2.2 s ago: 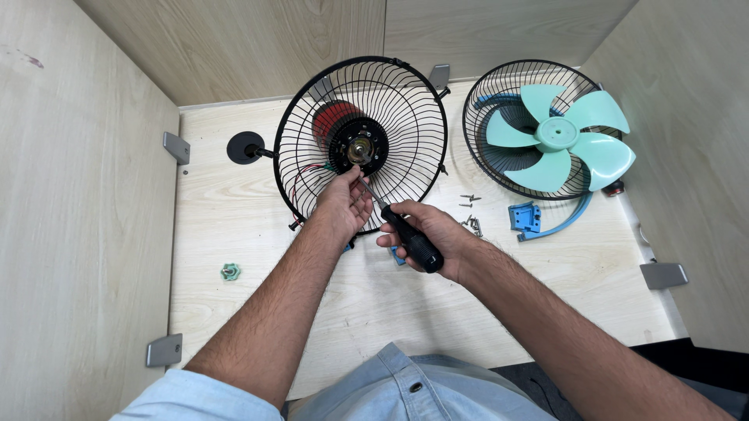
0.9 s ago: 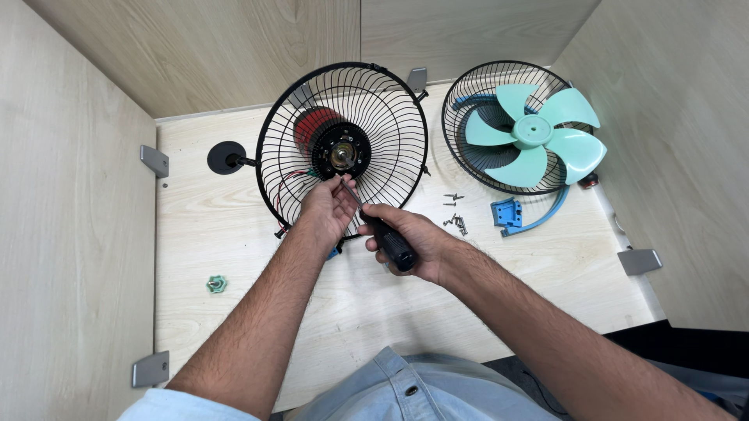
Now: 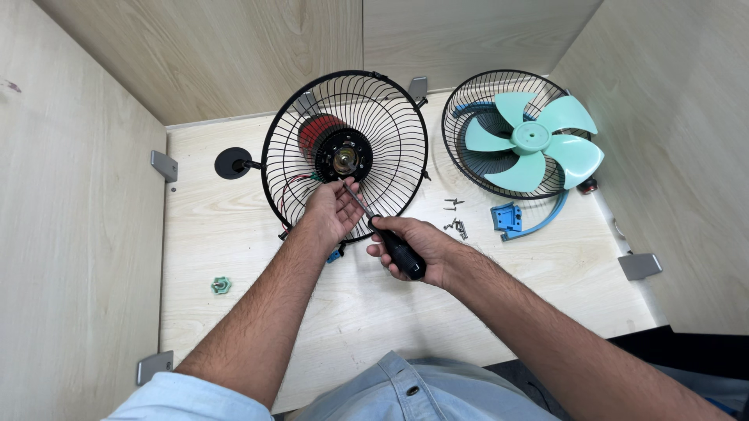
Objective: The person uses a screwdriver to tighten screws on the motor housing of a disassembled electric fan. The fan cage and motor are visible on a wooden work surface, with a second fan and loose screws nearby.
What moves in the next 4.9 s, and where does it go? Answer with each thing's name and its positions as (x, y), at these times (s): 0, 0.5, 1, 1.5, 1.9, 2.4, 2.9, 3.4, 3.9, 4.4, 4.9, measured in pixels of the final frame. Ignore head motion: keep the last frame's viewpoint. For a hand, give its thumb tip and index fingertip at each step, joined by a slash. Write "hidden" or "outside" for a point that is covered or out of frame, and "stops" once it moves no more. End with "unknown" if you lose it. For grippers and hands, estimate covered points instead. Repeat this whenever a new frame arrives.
black-handled screwdriver: (391, 243) (388, 244) (391, 243) (411, 255) (407, 260) (406, 263) (409, 262) stops
right hand: (378, 219)/(377, 238) (376, 219)/(371, 240) (376, 223)/(376, 243) (395, 238)/(395, 253) (392, 244)/(395, 258) (390, 247)/(393, 260) (392, 247)/(395, 260) (392, 249)/(397, 263) stops

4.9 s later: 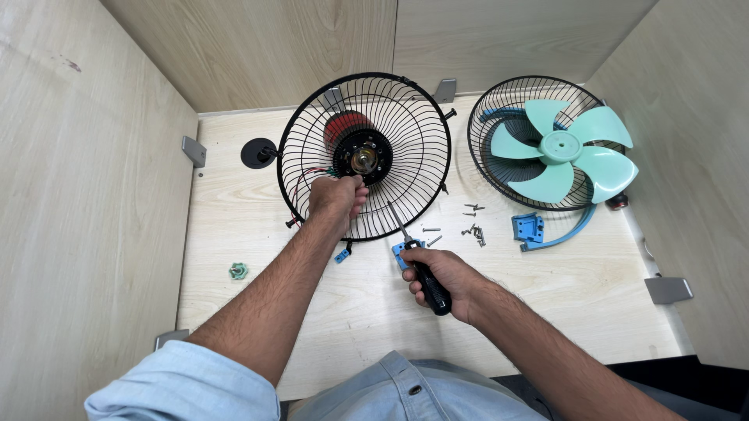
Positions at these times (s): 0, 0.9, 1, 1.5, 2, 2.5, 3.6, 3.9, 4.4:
right hand: (407, 253)/(407, 267) (408, 254)/(408, 266) (407, 252)/(409, 266) (406, 244)/(422, 260) (405, 248)/(418, 261) stops

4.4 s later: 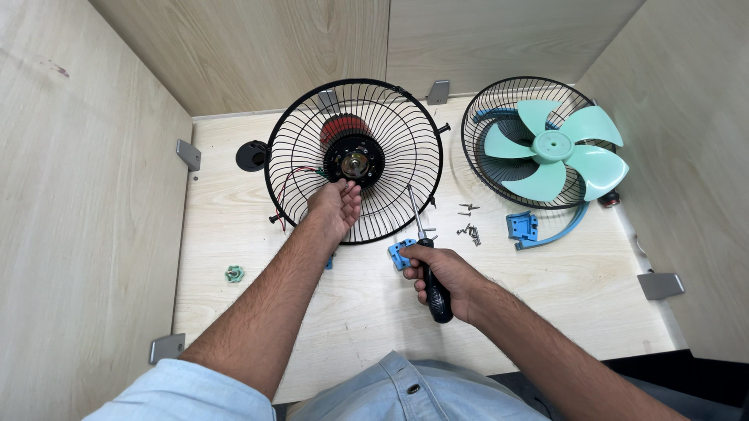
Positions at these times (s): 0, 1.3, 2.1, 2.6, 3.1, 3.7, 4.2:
black-handled screwdriver: (429, 268) (437, 277) stops

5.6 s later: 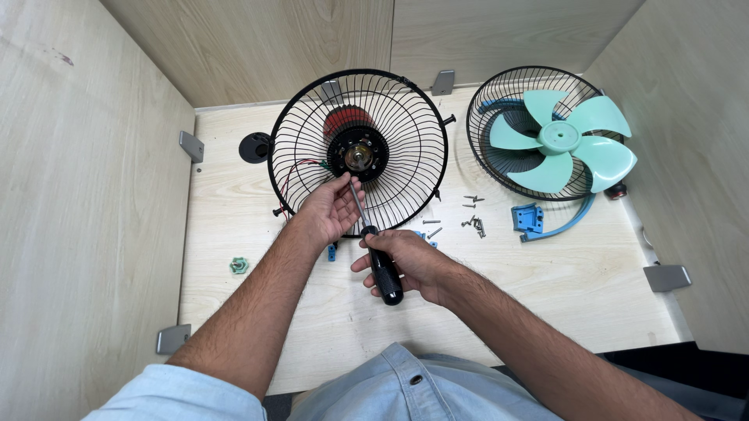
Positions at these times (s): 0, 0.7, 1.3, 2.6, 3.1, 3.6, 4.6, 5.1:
black-handled screwdriver: (377, 251) (367, 246) (358, 243) (401, 257) (439, 249) (442, 256) (396, 219) (390, 224)
left hand: (347, 173)/(356, 181) (357, 179)/(355, 185) (350, 178)/(359, 183) (357, 188)/(365, 197) (409, 227)/(393, 233) (424, 216)/(417, 229) (355, 158)/(372, 156) (355, 158)/(374, 157)
right hand: (376, 234)/(366, 248) (350, 228)/(354, 248) (361, 221)/(345, 242) (387, 243)/(385, 257) (414, 237)/(421, 250) (423, 245)/(427, 255) (388, 198)/(379, 215) (376, 216)/(387, 228)

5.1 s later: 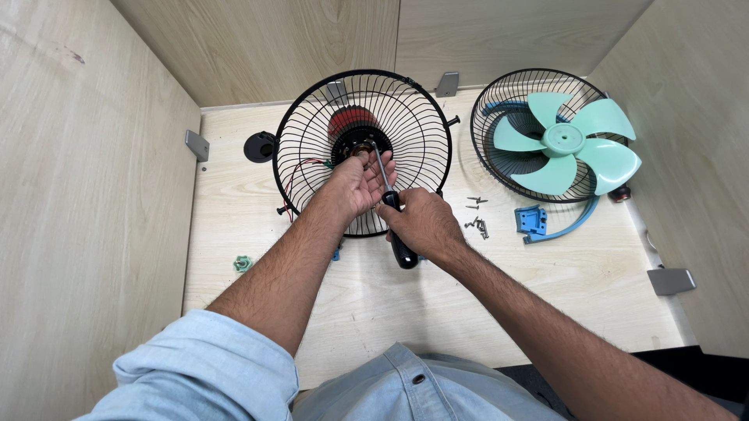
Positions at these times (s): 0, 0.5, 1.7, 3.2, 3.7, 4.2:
black-handled screwdriver: (396, 219) (393, 193) (376, 196) (384, 194) stops
right hand: (382, 210)/(392, 223) (392, 165)/(379, 182) (381, 172)/(365, 191) (385, 168)/(365, 191) (390, 176)/(366, 192) (385, 171)/(369, 195)

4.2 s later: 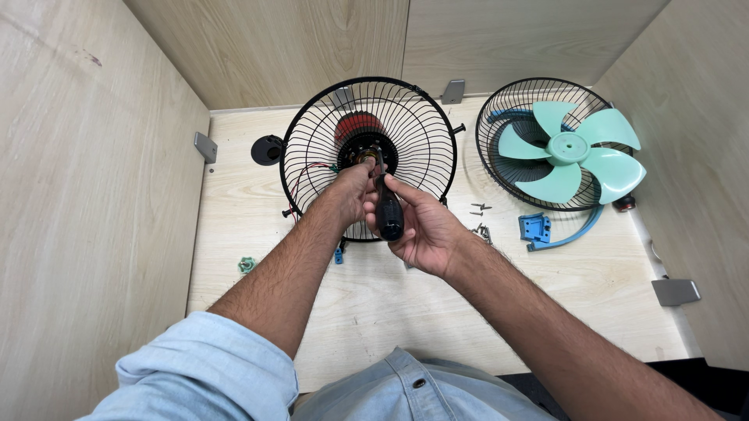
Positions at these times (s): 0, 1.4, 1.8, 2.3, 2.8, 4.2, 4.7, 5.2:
black-handled screwdriver: (387, 203) (389, 204) (394, 204) (400, 200) (403, 204) (397, 207) (397, 204) (405, 200)
left hand: (367, 159)/(386, 170) (366, 160)/(383, 171) (367, 159)/(384, 172) (369, 158)/(385, 171) (368, 158)/(385, 170) (380, 155)/(382, 173) (387, 154)/(388, 168) (390, 150)/(393, 164)
right hand: (389, 177)/(372, 200) (392, 183)/(369, 199) (391, 173)/(381, 195) (399, 177)/(382, 193) (401, 177)/(384, 199) (390, 178)/(387, 199) (392, 172)/(385, 198) (405, 176)/(391, 192)

